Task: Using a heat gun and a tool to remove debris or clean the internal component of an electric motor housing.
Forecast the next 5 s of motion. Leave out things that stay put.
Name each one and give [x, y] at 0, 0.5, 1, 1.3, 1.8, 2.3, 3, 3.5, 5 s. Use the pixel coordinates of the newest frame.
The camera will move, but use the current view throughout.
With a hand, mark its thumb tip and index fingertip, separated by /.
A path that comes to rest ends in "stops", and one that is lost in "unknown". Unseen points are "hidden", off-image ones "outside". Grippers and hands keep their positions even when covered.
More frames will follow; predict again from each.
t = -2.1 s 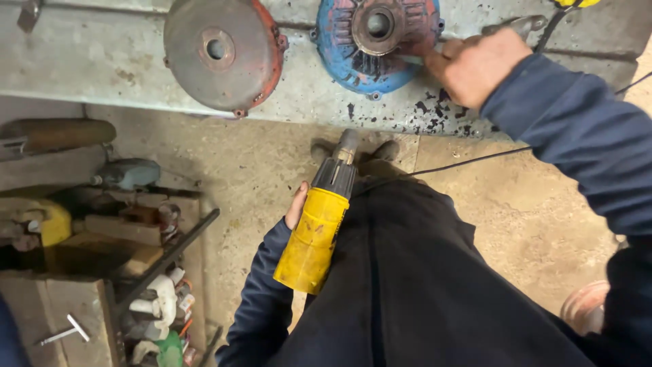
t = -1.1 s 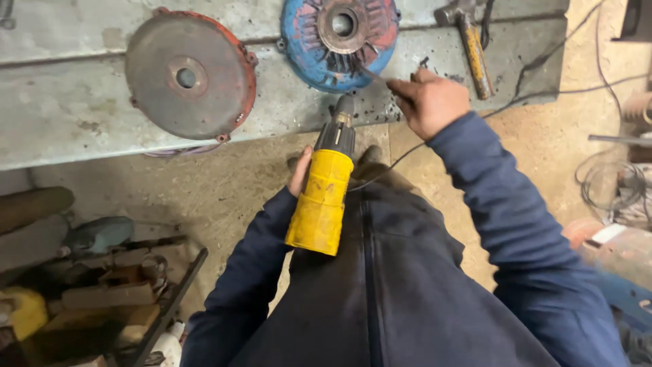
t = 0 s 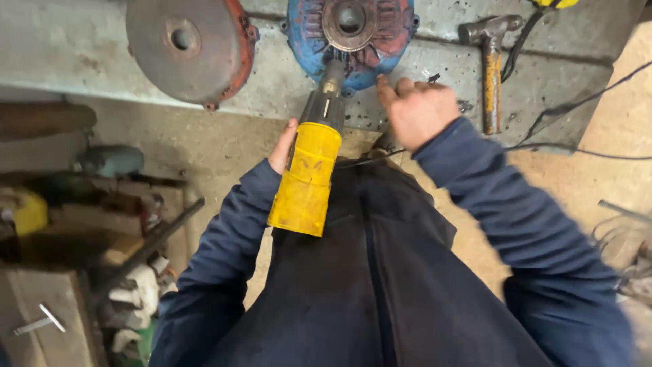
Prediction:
yellow heat gun: [313, 156] [297, 151] [296, 151] [297, 154] [305, 147] [291, 147] [303, 158] [336, 181] [335, 175]
metal scraper with dark handle: [378, 64] [367, 50] hidden hidden hidden hidden [423, 89] [441, 82] hidden
left hand: [292, 118]/[329, 130] [295, 108]/[324, 135] [285, 108]/[319, 140] [286, 109]/[323, 131] [297, 107]/[324, 132] [291, 104]/[316, 145] [301, 115]/[329, 148] [324, 142]/[356, 153] [327, 135]/[356, 153]
right hand: [397, 97]/[388, 73] [397, 62]/[388, 38] [391, 62]/[402, 60] [384, 69]/[393, 71] [402, 57]/[406, 52] [419, 81]/[416, 69] [441, 107]/[432, 91] [459, 95]/[447, 83] [480, 109]/[478, 98]

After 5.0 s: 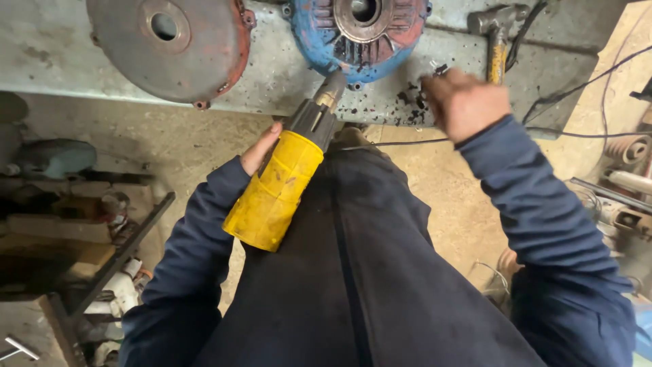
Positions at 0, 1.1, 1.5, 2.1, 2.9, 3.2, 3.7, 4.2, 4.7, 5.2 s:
yellow heat gun: [288, 165] [298, 171] [298, 172] [298, 176] [291, 161] [285, 153] [272, 144] [270, 134] [273, 137] [271, 144]
metal scraper with dark handle: hidden [388, 90] [398, 76] [402, 66] [370, 86] [376, 95] [368, 81] [359, 58] [357, 40] [344, 32]
left hand: [276, 123]/[309, 140] [279, 129]/[316, 139] [280, 134]/[314, 140] [281, 133]/[316, 145] [283, 118]/[314, 140] [278, 109]/[304, 139] [273, 96]/[299, 133] [264, 86]/[293, 123] [268, 90]/[296, 124] [268, 97]/[295, 123]
right hand: [430, 91]/[428, 79] [407, 100]/[404, 89] [404, 87]/[402, 73] [411, 79]/[407, 62] [379, 107]/[376, 80] [381, 121]/[383, 95] [373, 103]/[373, 79] [372, 79]/[374, 83] [379, 40]/[389, 48] [373, 48]/[366, 34]

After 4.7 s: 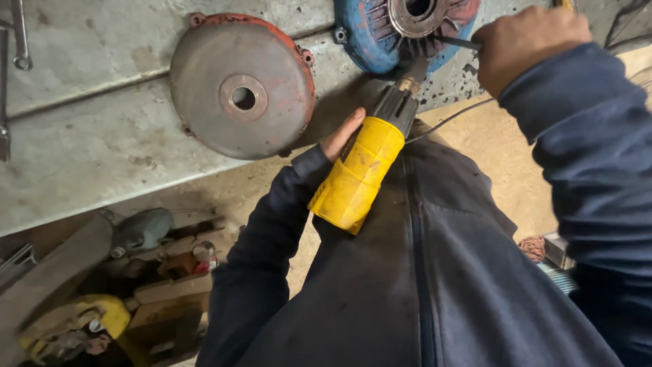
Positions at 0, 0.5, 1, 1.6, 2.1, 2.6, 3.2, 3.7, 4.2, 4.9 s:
yellow heat gun: [372, 151] [367, 157] [361, 159] [357, 164] [357, 164] [358, 164] [358, 165] [365, 169] stops
metal scraper with dark handle: [461, 43] [440, 37] [468, 45] [449, 22] hidden hidden [469, 53] [476, 62] [479, 59] [483, 55]
left hand: [361, 108]/[391, 134] [359, 115]/[385, 132] [352, 118]/[377, 131] [351, 120]/[377, 142] [348, 122]/[376, 142] [349, 123]/[375, 142] [347, 124]/[380, 139] [348, 131]/[383, 142] [357, 133]/[391, 150] [353, 133]/[388, 145]
right hand: [493, 39]/[497, 42] [477, 46]/[464, 33] [513, 72]/[501, 55] [471, 48]/[480, 41] [448, 41]/[454, 38] [488, 67]/[481, 52] [495, 82]/[481, 54] [508, 79]/[484, 53] [499, 65]/[489, 53] [500, 75]/[492, 57]

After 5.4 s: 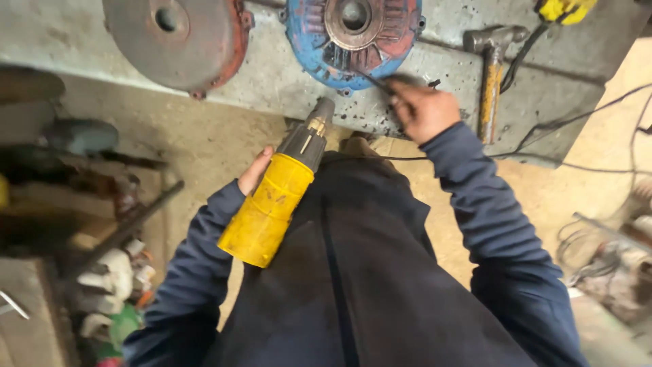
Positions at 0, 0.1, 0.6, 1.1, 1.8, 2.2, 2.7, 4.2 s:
yellow heat gun: [280, 186] [290, 187] [312, 186] [307, 178] [302, 170] [302, 173] [300, 176] [299, 177]
metal scraper with dark handle: [382, 86] [369, 102] [401, 87] [384, 108] [396, 101] [394, 76] [413, 44] [415, 50]
left hand: [270, 145]/[302, 156] [278, 148]/[312, 159] [300, 143]/[331, 148] [300, 131]/[332, 145] [298, 127]/[328, 145] [297, 128]/[327, 141] [293, 129]/[326, 142] [287, 133]/[322, 145]
right hand: [391, 107]/[385, 91] [393, 112]/[386, 96] [413, 98]/[411, 80] [398, 117]/[396, 98] [403, 120]/[403, 100] [418, 100]/[405, 76] [433, 65]/[421, 43] [420, 65]/[420, 47]

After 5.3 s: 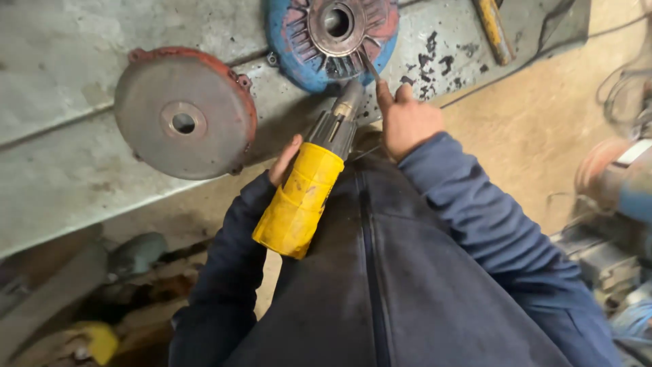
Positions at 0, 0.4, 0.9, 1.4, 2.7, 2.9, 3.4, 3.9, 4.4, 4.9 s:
yellow heat gun: [311, 173] [303, 175] [302, 177] [305, 175] [378, 186] [387, 185] [397, 182] [398, 181] [389, 163] [382, 164]
metal scraper with dark handle: [375, 74] [379, 83] [380, 93] [396, 96] [492, 55] [481, 53] [454, 60] [455, 35] [448, 86] [444, 95]
left hand: [298, 135]/[336, 161] [290, 134]/[328, 157] [286, 135]/[327, 157] [293, 133]/[329, 156] [345, 161]/[378, 150] [355, 161]/[386, 152] [369, 154]/[395, 140] [379, 149]/[398, 139] [364, 132]/[382, 124] [356, 130]/[373, 127]
right hand: [396, 120]/[386, 87] [393, 122]/[387, 86] [392, 119]/[394, 94] [408, 108]/[399, 87] [502, 83]/[471, 58] [476, 70]/[463, 55] [432, 69]/[446, 55] [431, 28]/[437, 30] [424, 79]/[427, 79] [425, 92]/[428, 87]

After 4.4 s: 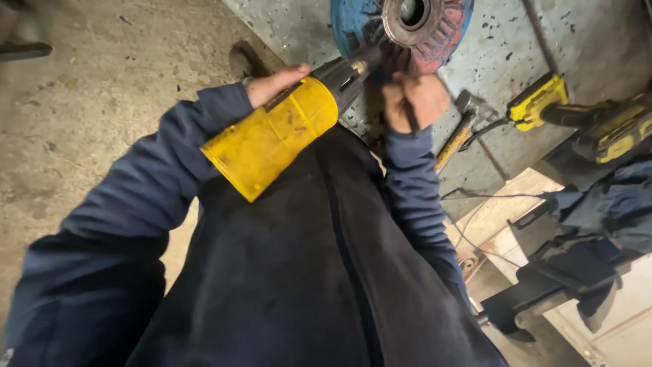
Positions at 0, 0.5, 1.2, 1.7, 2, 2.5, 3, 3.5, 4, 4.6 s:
yellow heat gun: [295, 120] [287, 117] [287, 113] [287, 117] [282, 115] [286, 126] [269, 104] [267, 100] [257, 104] [240, 88]
metal scraper with dark handle: [406, 102] [397, 106] [420, 108] [408, 115] [401, 116] [440, 71] [455, 70] [403, 97] [394, 92] [343, 176]
left hand: [308, 69]/[324, 85] [301, 63]/[313, 82] [299, 59]/[315, 80] [300, 63]/[316, 81] [292, 61]/[313, 80] [300, 75]/[319, 96] [276, 52]/[305, 91] [275, 48]/[303, 86] [263, 56]/[291, 91] [270, 44]/[279, 85]
right hand: [401, 76]/[401, 80] [390, 87]/[396, 86] [412, 89]/[409, 82] [400, 91]/[396, 86] [392, 96]/[391, 88] [416, 53]/[426, 52] [438, 42]/[441, 30] [386, 86]/[398, 86] [375, 94]/[387, 97] [315, 218]/[351, 166]

